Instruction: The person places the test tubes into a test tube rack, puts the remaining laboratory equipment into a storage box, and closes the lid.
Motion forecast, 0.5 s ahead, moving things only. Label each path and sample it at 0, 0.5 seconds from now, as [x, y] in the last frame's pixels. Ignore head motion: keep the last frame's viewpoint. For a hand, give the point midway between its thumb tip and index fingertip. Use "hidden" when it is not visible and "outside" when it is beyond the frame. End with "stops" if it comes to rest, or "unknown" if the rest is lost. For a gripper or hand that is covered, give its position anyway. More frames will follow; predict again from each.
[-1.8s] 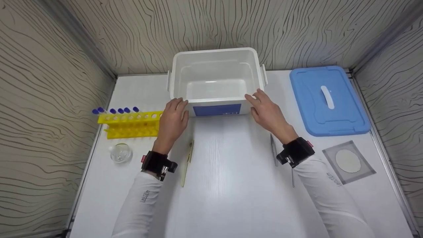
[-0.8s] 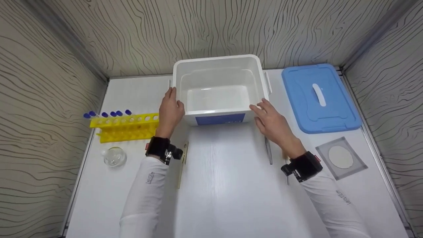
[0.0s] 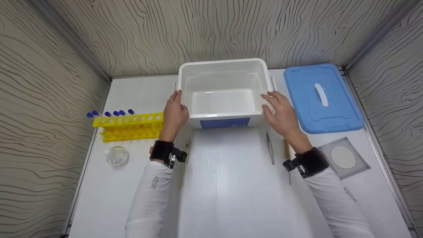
right hand: [268, 106] [270, 91]

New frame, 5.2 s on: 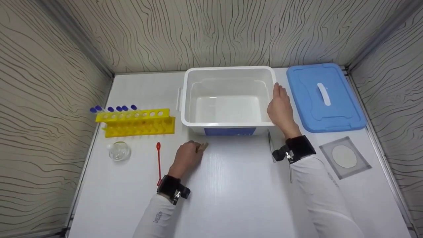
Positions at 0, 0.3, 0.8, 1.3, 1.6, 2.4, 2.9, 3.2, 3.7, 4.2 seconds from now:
wooden test tube clamp: [194, 155] [199, 155] [205, 153] [214, 143] [220, 133] [220, 104] [220, 98] [221, 99] [219, 105] [220, 113]
left hand: [208, 157] [214, 157] [218, 155] [229, 147] [234, 136] [235, 107] [234, 102] [235, 103] [232, 110] [232, 115]

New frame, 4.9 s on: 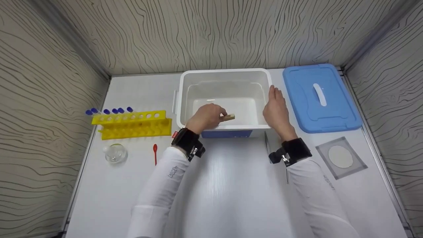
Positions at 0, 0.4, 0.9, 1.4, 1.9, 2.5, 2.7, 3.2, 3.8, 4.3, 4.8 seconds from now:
wooden test tube clamp: [219, 120] [220, 119] [230, 123] stops
left hand: [230, 124] [231, 124] [227, 125] [224, 112] [197, 105] [180, 126] [174, 133] [162, 146] [159, 159] [161, 159] [164, 157]

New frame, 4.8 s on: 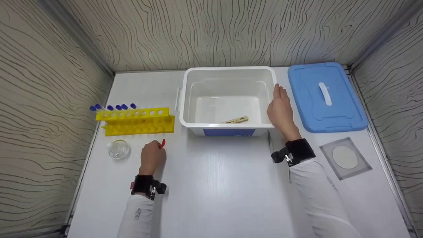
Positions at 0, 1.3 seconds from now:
red plastic spoon: [157, 154] [166, 142]
left hand: [166, 154] [181, 145]

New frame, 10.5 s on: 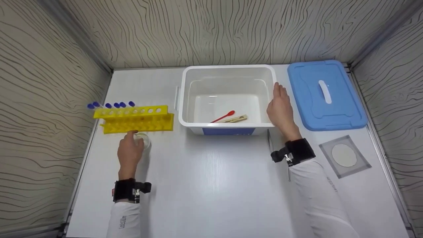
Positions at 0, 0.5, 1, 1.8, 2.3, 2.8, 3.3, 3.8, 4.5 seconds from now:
glass alcohol lamp with white cap: [139, 141] [154, 142] [155, 142] [155, 142] [155, 138] [153, 126] [170, 101] [191, 94] [199, 97]
left hand: [145, 141] [160, 140] [160, 141] [162, 144] [164, 139] [162, 127] [179, 102] [201, 97] [209, 100]

